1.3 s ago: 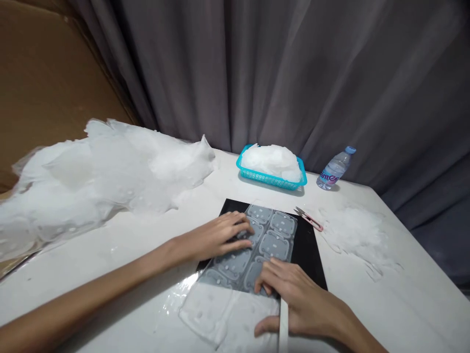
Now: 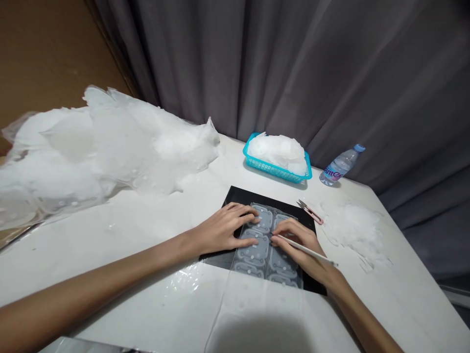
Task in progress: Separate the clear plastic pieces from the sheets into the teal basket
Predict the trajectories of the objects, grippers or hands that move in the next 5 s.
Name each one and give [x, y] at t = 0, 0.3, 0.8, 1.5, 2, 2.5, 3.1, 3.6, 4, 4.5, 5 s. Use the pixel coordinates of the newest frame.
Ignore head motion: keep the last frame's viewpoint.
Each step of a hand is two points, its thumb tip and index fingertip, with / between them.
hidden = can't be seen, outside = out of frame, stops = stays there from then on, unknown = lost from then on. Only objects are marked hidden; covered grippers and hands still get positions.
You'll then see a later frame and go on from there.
white craft knife: [305, 250] [290, 242] [287, 245] [290, 249] [282, 256] [293, 244] [307, 228] [281, 229] [281, 225] [277, 211] [296, 228]
clear plastic piece: [260, 219] [260, 219] [260, 219] [260, 219] [260, 219] [263, 217] [263, 207] [259, 226] [259, 230] [261, 231] [255, 221]
left hand: [258, 244]/[258, 224] [257, 247]/[257, 224] [258, 248]/[259, 224] [258, 248]/[258, 222] [259, 244]/[260, 220] [261, 228]/[250, 214] [255, 203]/[255, 220] [261, 219]/[261, 219] [262, 221]/[256, 230] [258, 230]/[258, 236] [257, 210]/[253, 215]
right hand: [276, 239]/[276, 241] [265, 235]/[265, 236] [262, 236]/[262, 238] [268, 237]/[266, 240] [261, 237]/[255, 230] [279, 214]/[273, 213] [274, 213]/[267, 218] [267, 212]/[264, 220] [260, 217]/[260, 217] [276, 195]/[274, 198] [268, 218]/[268, 218]

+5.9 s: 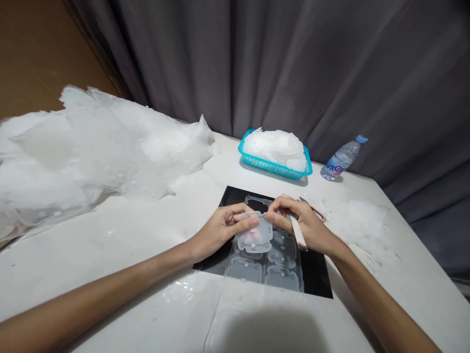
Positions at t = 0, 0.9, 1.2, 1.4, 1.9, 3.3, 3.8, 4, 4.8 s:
white craft knife: [297, 230] [290, 226] [291, 226] [290, 226] [300, 214] [278, 154] [284, 162] [310, 190] [315, 231]
clear plastic piece: [255, 231] [256, 234] [254, 232] [254, 232] [255, 219] [270, 145] [274, 149] hidden hidden
left hand: [261, 220]/[258, 225] [261, 225]/[256, 227] [259, 226]/[255, 224] [257, 227]/[255, 222] [236, 192]/[253, 208] [256, 258]/[265, 229] [250, 248]/[260, 226] [248, 246]/[259, 224] [275, 218]/[275, 208]
right hand: [265, 214]/[269, 222] [265, 214]/[268, 222] [265, 214]/[267, 220] [266, 213]/[266, 218] [277, 200]/[272, 219] [275, 142]/[274, 145] [281, 148]/[281, 145] [307, 173]/[288, 174] [289, 219]/[289, 221]

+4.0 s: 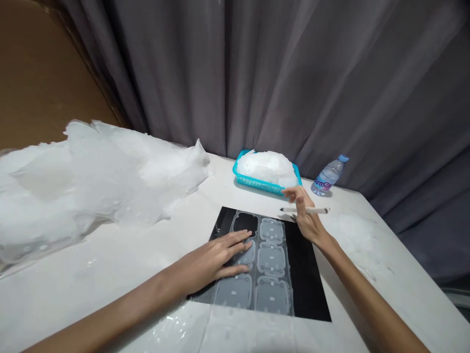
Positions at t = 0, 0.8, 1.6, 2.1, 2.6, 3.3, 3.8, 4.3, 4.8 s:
white craft knife: [304, 210] [312, 250] [311, 251] [307, 252] [302, 255] [305, 256] [308, 229] [319, 231] [297, 235]
clear plastic piece: [272, 230] [272, 230] [272, 230] [272, 230] [272, 230] [272, 230] [287, 212] [273, 236] [264, 253]
left hand: [247, 270]/[257, 246] [273, 239]/[273, 228] [278, 260]/[277, 234] [279, 261]/[275, 232] [279, 263]/[274, 233] [281, 262]/[278, 232] [281, 262]/[273, 214] [266, 217]/[275, 233] [275, 246]/[272, 237]
right hand: [299, 194]/[283, 194] [287, 239]/[287, 241] [288, 243]/[285, 244] [283, 245]/[281, 248] [281, 244]/[278, 248] [284, 247]/[278, 248] [300, 209]/[293, 210] [290, 229]/[280, 230] [282, 228]/[280, 239]

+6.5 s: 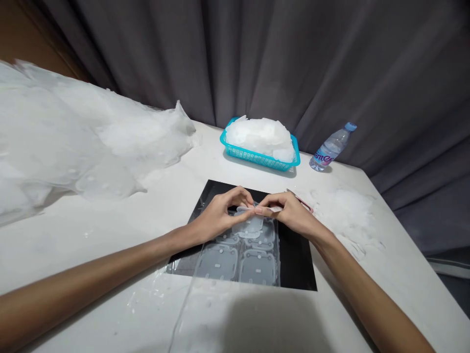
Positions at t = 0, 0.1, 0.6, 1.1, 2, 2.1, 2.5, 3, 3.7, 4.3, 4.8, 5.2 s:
white craft knife: [273, 209] [274, 207] [270, 205] [285, 199] [281, 201] [281, 201] [284, 193] [281, 198] [278, 199] [279, 199] [279, 200] [282, 196]
clear plastic piece: [248, 222] [248, 220] [256, 232] [251, 220] [254, 209] stops
left hand: [257, 213]/[252, 206] [257, 212]/[252, 205] [256, 229]/[258, 231] [260, 206]/[252, 209] [260, 214]/[259, 204] [260, 212]/[260, 204] [258, 209]/[259, 204] [258, 209]/[260, 206] [260, 209]/[262, 206] [259, 208]/[261, 206] [259, 206]/[260, 208] [244, 181]/[260, 204]
right hand: [253, 211]/[255, 216] [254, 208]/[256, 213] [267, 202]/[267, 206] [270, 192]/[268, 201] [269, 201]/[266, 203] [269, 200]/[267, 202] [270, 190]/[266, 199] [267, 198]/[266, 200] [266, 199]/[264, 202] [266, 198]/[265, 202] [265, 199]/[264, 203] [268, 197]/[268, 201]

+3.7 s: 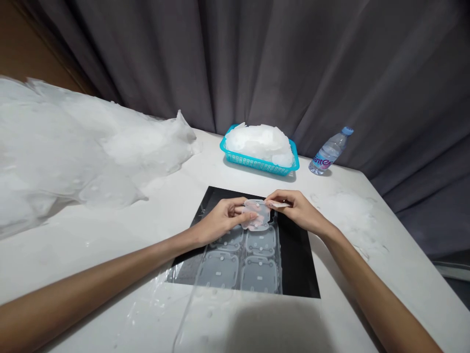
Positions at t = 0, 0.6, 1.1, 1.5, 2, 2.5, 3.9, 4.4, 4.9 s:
white craft knife: [279, 204] [279, 204] [280, 205] [283, 201] [283, 199] [290, 155] [272, 164] [314, 209] [311, 245]
clear plastic piece: [256, 215] [256, 215] [256, 215] [257, 213] [258, 211] [276, 147] [268, 151] hidden hidden
left hand: [261, 215]/[263, 211] [260, 214]/[262, 212] [260, 211]/[261, 213] [245, 188]/[261, 209] [242, 186]/[261, 209] [262, 262]/[272, 234] [263, 266]/[271, 242] [259, 257]/[271, 233] [262, 255]/[273, 222]
right hand: [267, 205]/[265, 207] [266, 203]/[266, 208] [266, 205]/[265, 208] [269, 202]/[269, 206] [271, 201]/[270, 203] [285, 147]/[282, 150] [274, 148]/[275, 143] [303, 190]/[285, 197] [278, 242]/[277, 241]

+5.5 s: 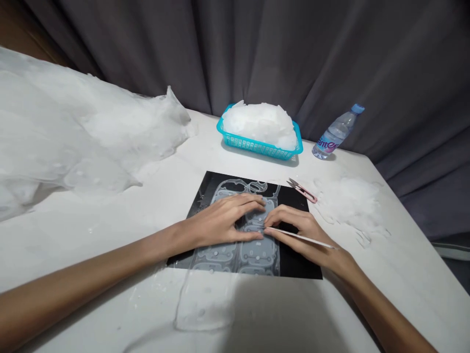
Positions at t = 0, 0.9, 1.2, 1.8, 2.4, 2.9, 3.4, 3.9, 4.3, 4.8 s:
white craft knife: [301, 238] [303, 245] [296, 248] [312, 205] [330, 219] [292, 220] [293, 211] [282, 207] stops
clear plastic piece: [259, 214] [259, 214] [259, 214] [277, 186] [255, 205] [256, 209] [257, 211] [253, 209] [249, 205] [251, 203]
left hand: [262, 238]/[267, 210] [263, 242]/[265, 208] [264, 243]/[265, 206] [264, 240]/[259, 185] [259, 203]/[265, 207] [260, 205]/[264, 206] [260, 211]/[264, 213] [257, 198]/[257, 205] [246, 180]/[263, 194] [234, 167]/[262, 189]
right hand: [270, 231]/[269, 234] [273, 234]/[270, 237] [268, 234]/[265, 235] [297, 182]/[288, 184] [294, 202]/[275, 199] [269, 200]/[268, 211] [267, 201]/[267, 207] [281, 192]/[278, 193] [288, 193]/[282, 195] [286, 193]/[282, 196]

